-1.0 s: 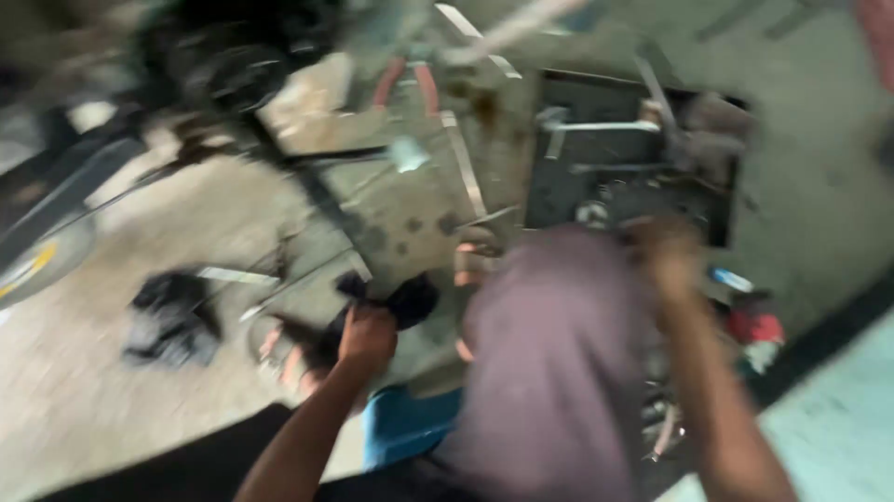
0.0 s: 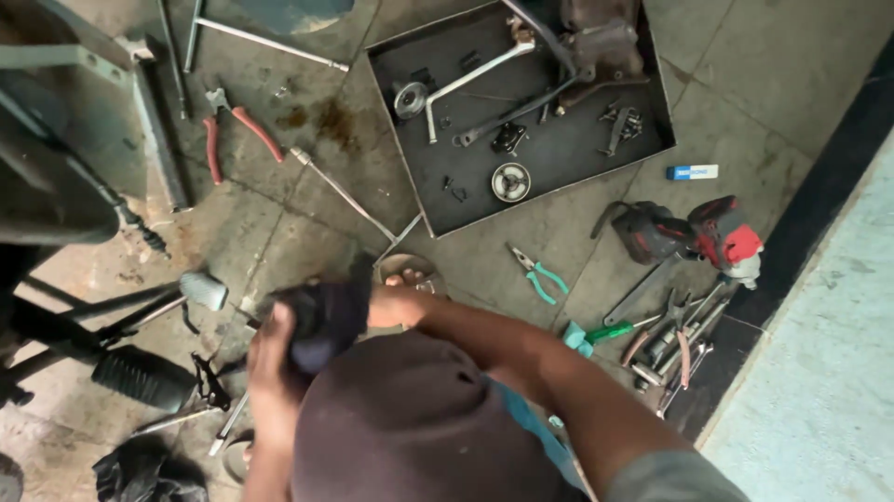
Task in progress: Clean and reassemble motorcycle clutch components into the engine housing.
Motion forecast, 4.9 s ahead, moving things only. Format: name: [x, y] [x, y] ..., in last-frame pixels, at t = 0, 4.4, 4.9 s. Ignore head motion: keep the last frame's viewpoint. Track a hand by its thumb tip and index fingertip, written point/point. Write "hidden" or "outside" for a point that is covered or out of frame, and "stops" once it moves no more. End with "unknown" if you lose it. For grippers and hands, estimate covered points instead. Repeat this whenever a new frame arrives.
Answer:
dark navy cloth rag: [324, 318] hidden outside

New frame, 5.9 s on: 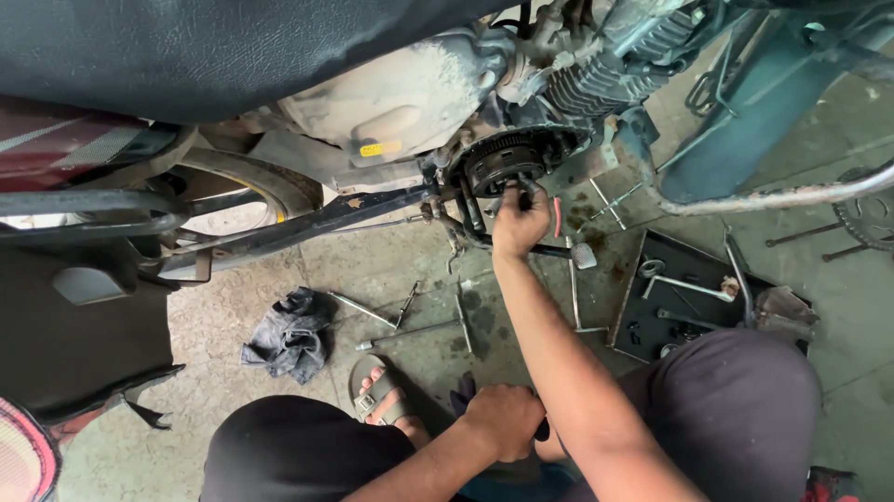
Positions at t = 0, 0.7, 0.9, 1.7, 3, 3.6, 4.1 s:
dark navy cloth rag: [465, 395] [448, 408] [452, 412] [445, 401] stops
small round metal clutch part: [520, 194] [510, 274] [503, 263] [524, 208] [514, 190] stops
left hand: [519, 438]/[525, 422] [505, 460]/[509, 442] [508, 459]/[507, 439] [499, 440]/[503, 420] stops
right hand: [513, 182]/[513, 185] [512, 291]/[504, 275] [523, 269]/[504, 256] [512, 213]/[518, 206] [499, 188]/[510, 185] [501, 187]/[504, 191] [509, 184]/[505, 200]

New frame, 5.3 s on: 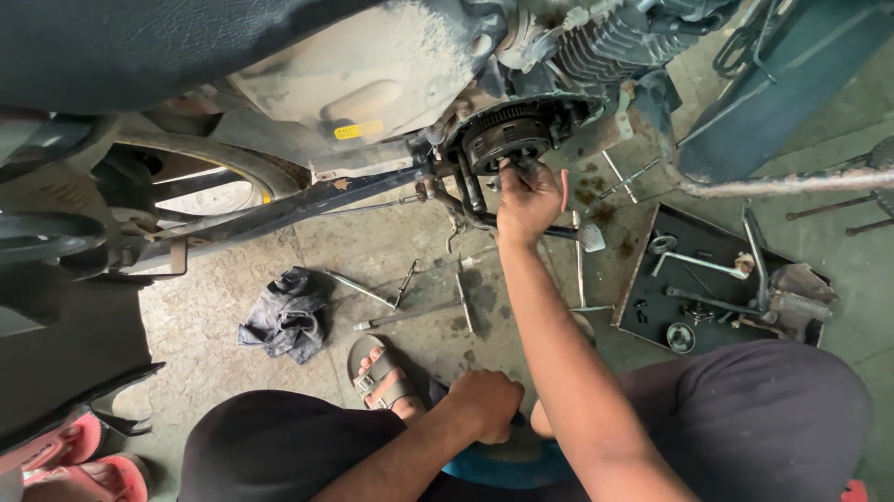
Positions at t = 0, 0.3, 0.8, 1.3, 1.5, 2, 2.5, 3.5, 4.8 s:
dark navy cloth rag: [440, 392] [440, 390] [438, 395] [435, 394] [435, 393] [439, 390] [431, 389] [461, 241] [429, 346]
small round metal clutch part: [515, 163] [517, 163] [523, 167] [520, 167] [504, 185] [515, 181] [514, 166] hidden [520, 163]
left hand: [498, 428]/[503, 407] [496, 429]/[501, 408] [494, 429]/[499, 407] [493, 430]/[499, 408] [494, 429]/[500, 406] [494, 427]/[501, 406] [492, 425]/[494, 401] [417, 250]/[405, 189] [495, 314]/[488, 267]
right hand: [505, 165]/[514, 162] [513, 157]/[510, 168] [518, 159]/[511, 171] [513, 161]/[507, 175] [509, 177]/[499, 184] [513, 184]/[519, 168] [500, 163]/[508, 165] [475, 150]/[478, 156] [509, 165]/[521, 168]

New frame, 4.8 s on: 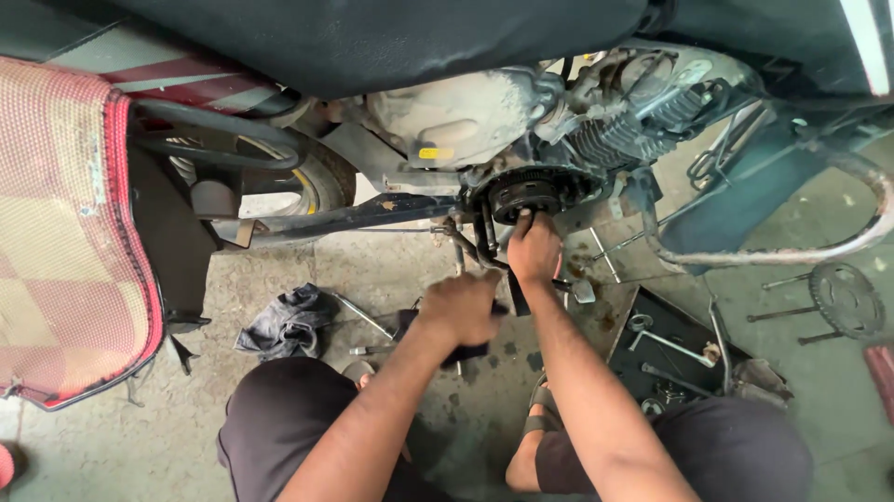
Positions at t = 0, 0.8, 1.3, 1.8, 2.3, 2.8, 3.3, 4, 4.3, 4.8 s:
dark navy cloth rag: [440, 339] [445, 354] [448, 355] [446, 360] [445, 364] [443, 368] [444, 367] [443, 369] [442, 374] [442, 378]
left hand: [501, 317]/[499, 280] [477, 348]/[475, 322] [473, 342]/[470, 319] [470, 344]/[466, 323] [467, 351]/[464, 327] [468, 350]/[461, 329] [469, 349]/[465, 327] [464, 350]/[458, 331] [461, 353]/[457, 334] [460, 357]/[458, 336]

